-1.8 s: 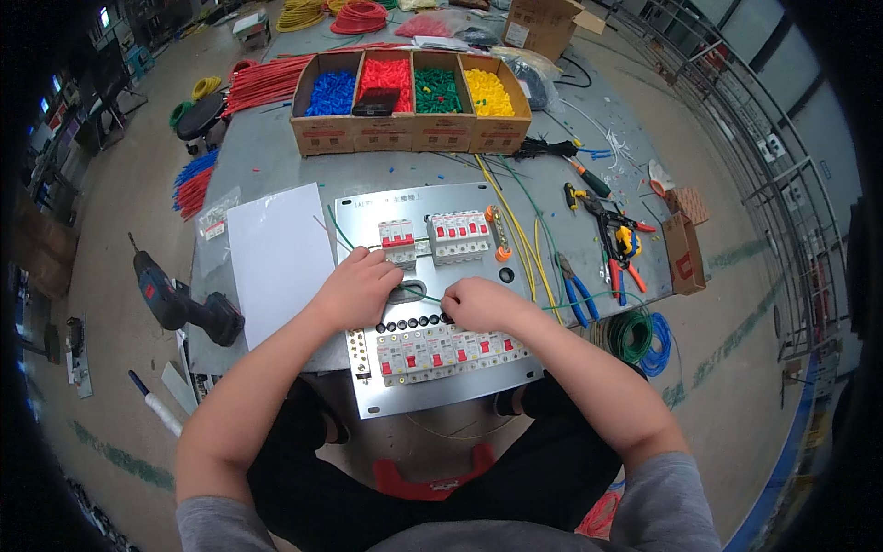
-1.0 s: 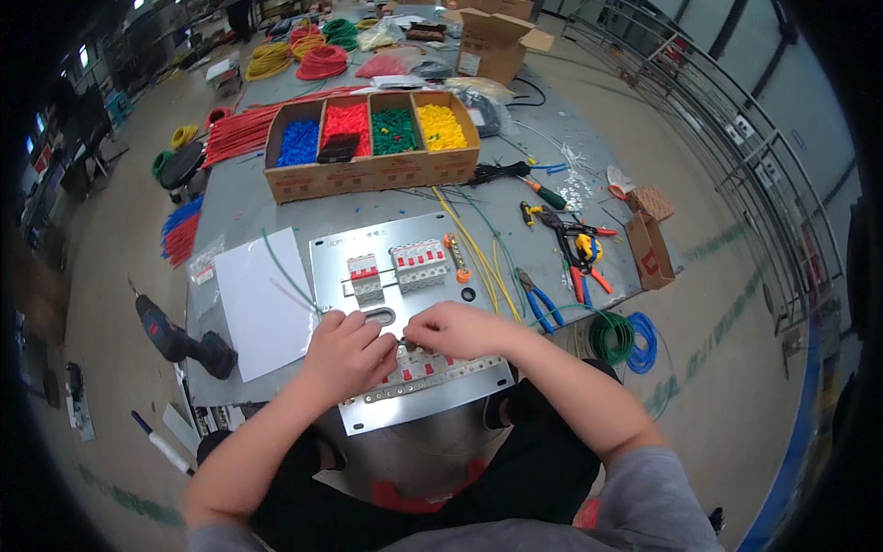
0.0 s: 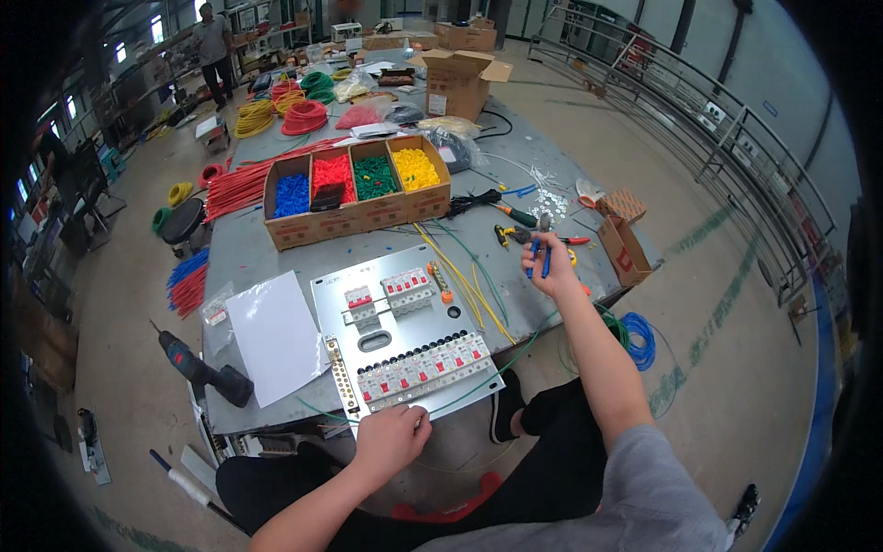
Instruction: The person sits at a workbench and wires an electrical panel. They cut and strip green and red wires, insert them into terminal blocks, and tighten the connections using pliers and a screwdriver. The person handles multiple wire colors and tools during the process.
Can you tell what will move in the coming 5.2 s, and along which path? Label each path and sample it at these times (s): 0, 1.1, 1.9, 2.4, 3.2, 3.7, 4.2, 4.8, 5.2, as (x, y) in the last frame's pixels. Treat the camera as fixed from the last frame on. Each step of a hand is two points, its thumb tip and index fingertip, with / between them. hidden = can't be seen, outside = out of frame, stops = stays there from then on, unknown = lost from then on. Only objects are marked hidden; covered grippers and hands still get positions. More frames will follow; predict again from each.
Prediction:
blue-handled cutting pliers: (541, 248) (446, 454) (448, 455) (451, 455) (532, 423) (544, 331) (508, 306) (510, 315) (510, 315)
green wire: (433, 413) (442, 443) (445, 443) (445, 440) (462, 431) hidden hidden hidden hidden
left hand: (426, 420)/(419, 422) (441, 447)/(435, 447) (443, 446)/(439, 446) (449, 452)/(443, 443) (431, 447)/(419, 451) (437, 460)/(417, 459) (443, 464)/(417, 466) (471, 507)/(456, 500) (485, 544)/(479, 533)
right hand: (539, 234)/(535, 240) (436, 457)/(443, 437) (433, 457)/(443, 443) (436, 455)/(439, 450) (518, 412)/(518, 429) (528, 326)/(526, 331) (505, 310)/(517, 299) (587, 366)/(577, 366) (518, 371)/(525, 366)

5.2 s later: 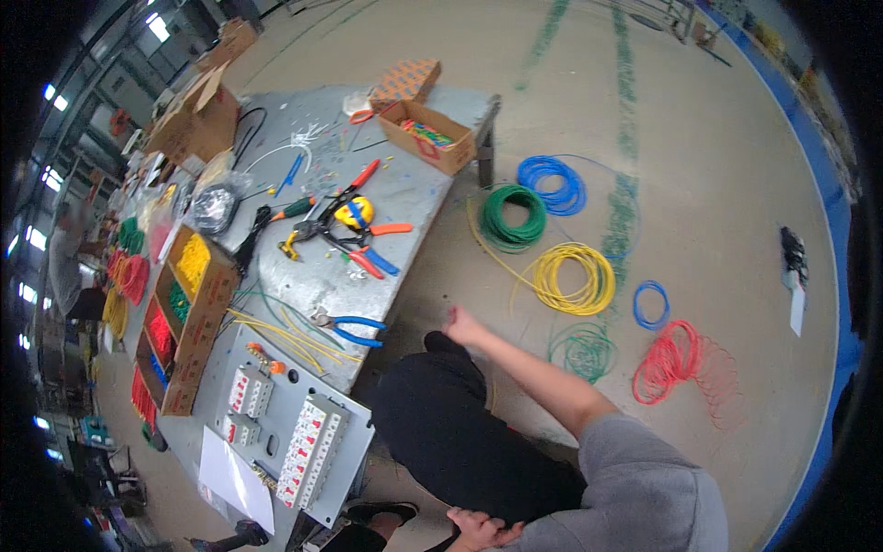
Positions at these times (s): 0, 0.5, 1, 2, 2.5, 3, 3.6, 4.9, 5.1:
green wire: hidden hidden (556, 258) (352, 498) (329, 500) (339, 494) (294, 494) (312, 458) (312, 461)
left hand: (515, 527)/(500, 522) (495, 550)/(502, 536) (530, 524)/(515, 520) (301, 503)/(308, 489) (283, 502)/(287, 497) (282, 490)/(303, 508) (227, 506)/(254, 523) (322, 482)/(312, 472) (322, 483)/(313, 475)
right hand: (442, 327)/(449, 312) (423, 259)/(424, 248) (555, 264)/(552, 247) (365, 495)/(377, 488) (330, 495)/(341, 490) (337, 495)/(357, 487) (317, 480)/(316, 474) (323, 463)/(329, 461) (322, 467)/(329, 463)

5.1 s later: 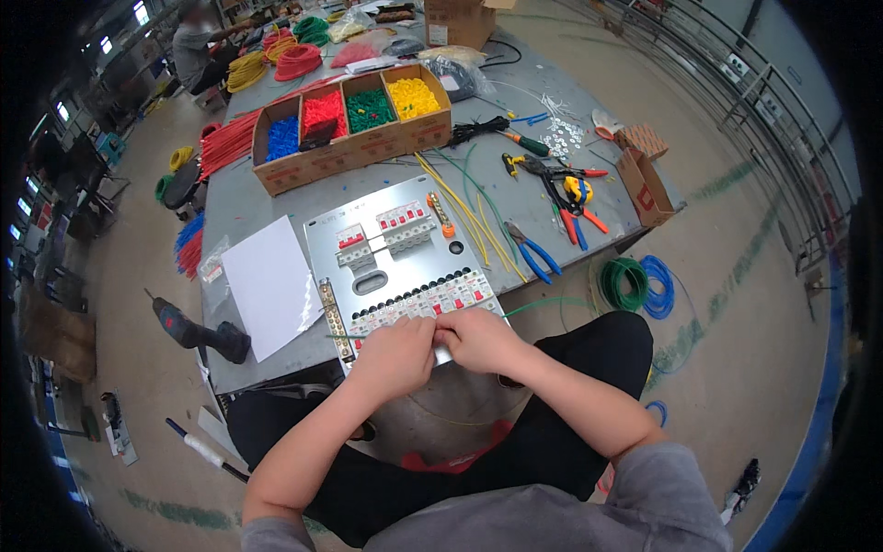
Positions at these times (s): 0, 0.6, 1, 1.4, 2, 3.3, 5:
blue-handled cutting pliers: (528, 250) (528, 250) (528, 250) (528, 250) (528, 250) (528, 250) (487, 259)
green wire: (436, 323) (438, 309) (404, 274) (403, 280) (397, 283) (336, 289) (337, 295)
left hand: (430, 347)/(426, 334) (401, 327)/(395, 322) (360, 289)/(358, 287) (368, 286)/(366, 284) (365, 288)/(363, 286) (414, 283)/(412, 275) (425, 252)/(420, 247)
right hand: (441, 334)/(441, 336) (521, 290)/(521, 285) (505, 255)/(505, 258) (476, 267)/(479, 269) (456, 275)/(462, 275) (431, 276)/(441, 274) (484, 269)/(484, 234)

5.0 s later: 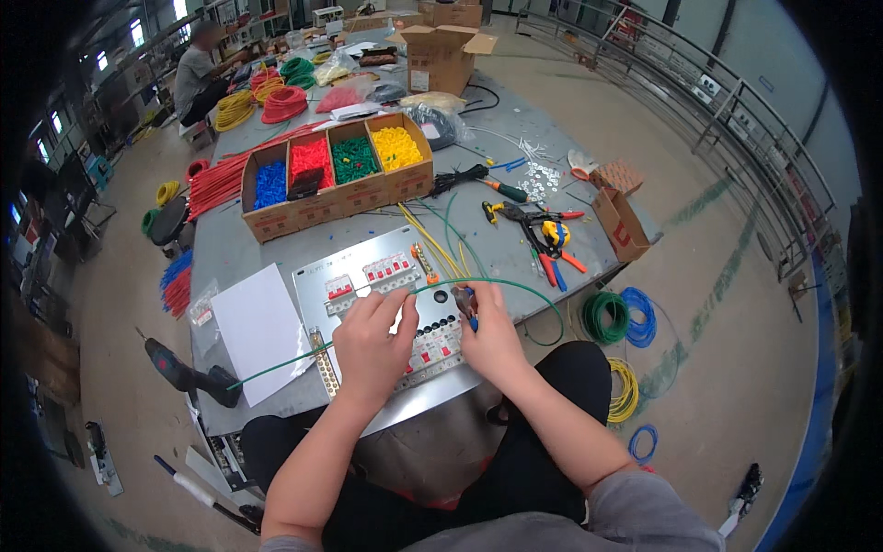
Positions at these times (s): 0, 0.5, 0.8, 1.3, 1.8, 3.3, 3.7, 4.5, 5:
blue-handled cutting pliers: (468, 308) (440, 310) (433, 310) (441, 316) (533, 276) (522, 281) stops
green wire: (328, 346) (338, 345) (331, 342) (326, 348) (469, 297) hidden hidden hidden hidden
loose coil of thin green wire: hidden hidden hidden hidden hidden (594, 448) (586, 444) (644, 408) (596, 344)
left hand: (410, 304)/(405, 300) (423, 302)/(420, 293) (415, 302)/(413, 293) (412, 341)/(414, 325) (290, 326)/(288, 328) (372, 379)/(365, 386) (385, 408)/(373, 422) (400, 394)/(404, 389) (388, 358)/(408, 359)
right hand: (465, 317)/(464, 284) (432, 312)/(444, 274) (414, 305)/(429, 291) (419, 314)/(421, 337) (516, 265)/(517, 283) (605, 410)/(604, 411) (549, 426)/(563, 425) (659, 355)/(649, 358) (570, 306)/(560, 310)

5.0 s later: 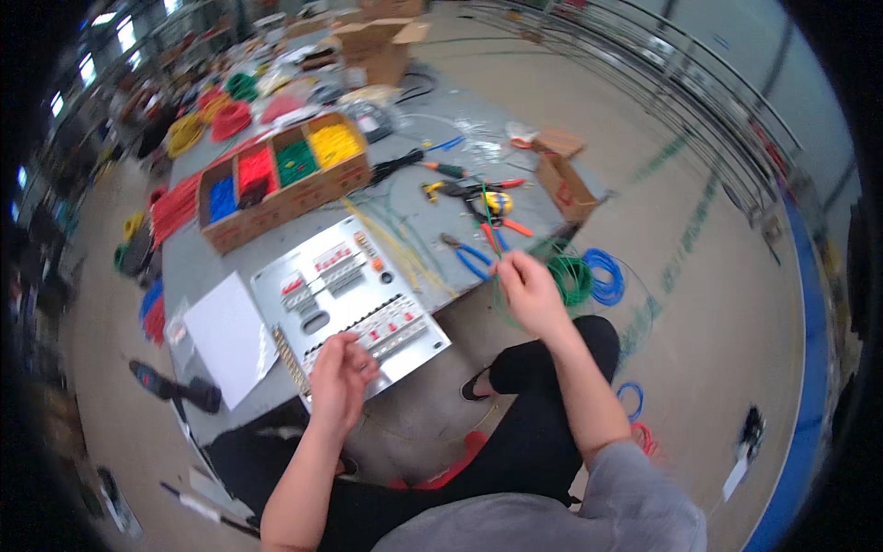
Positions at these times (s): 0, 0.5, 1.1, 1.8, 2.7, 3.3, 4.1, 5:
loose coil of thin green wire: (524, 297) (458, 358) (465, 364) (443, 406) (384, 415) (399, 422) (445, 407) (428, 326)
left hand: (335, 338)/(355, 338) (353, 332)/(376, 323) (333, 334)/(349, 373) (231, 332)/(244, 364) (300, 337)/(310, 368) (390, 426)/(398, 402) (350, 427)/(348, 425) (298, 325)/(299, 327)
right hand: (501, 266)/(494, 272) (413, 386)/(410, 385) (407, 405)/(407, 413) (477, 404)/(477, 409) (395, 412)/(392, 421) (395, 419)/(398, 428) (449, 420)/(456, 419) (472, 271)/(497, 290)

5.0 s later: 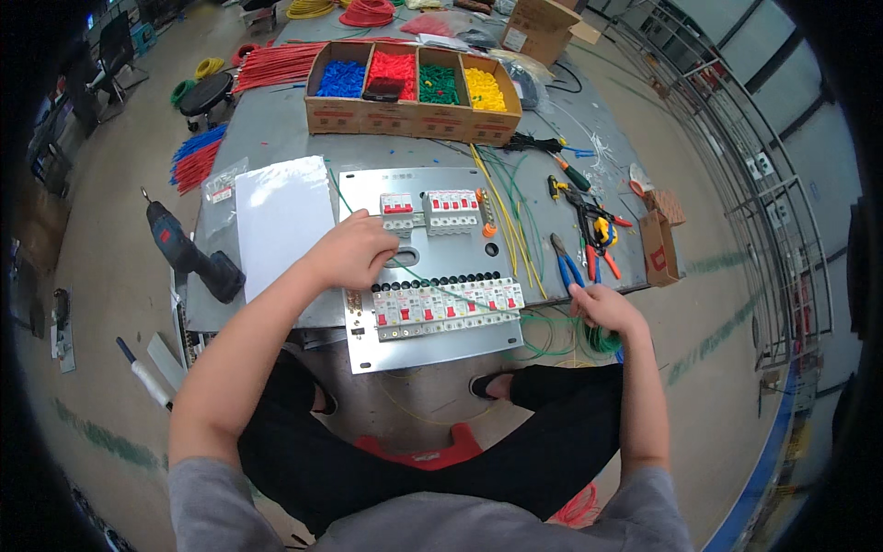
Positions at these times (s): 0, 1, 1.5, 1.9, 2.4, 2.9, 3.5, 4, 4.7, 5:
loose coil of thin green wire: (541, 327) (517, 209) (500, 183) (500, 172) (516, 176) (523, 184) (519, 183) (527, 184) (594, 283) (566, 317)
left hand: (388, 254)/(387, 257) (401, 221)/(400, 234) (391, 251)/(395, 265) (395, 255)/(398, 268) (394, 254)/(397, 267) (391, 254)/(396, 266) (393, 252)/(397, 264) (405, 230)/(399, 233) (487, 291)/(478, 291) (497, 314)/(487, 314)
right hand: (575, 287)/(581, 315) (499, 167)/(499, 167) (457, 176)/(458, 177) (449, 179)/(452, 181) (448, 182)/(451, 186) (441, 184)/(449, 187) (435, 183)/(451, 185) (448, 184)/(473, 187) (519, 279)/(532, 276) (572, 232)/(570, 245)

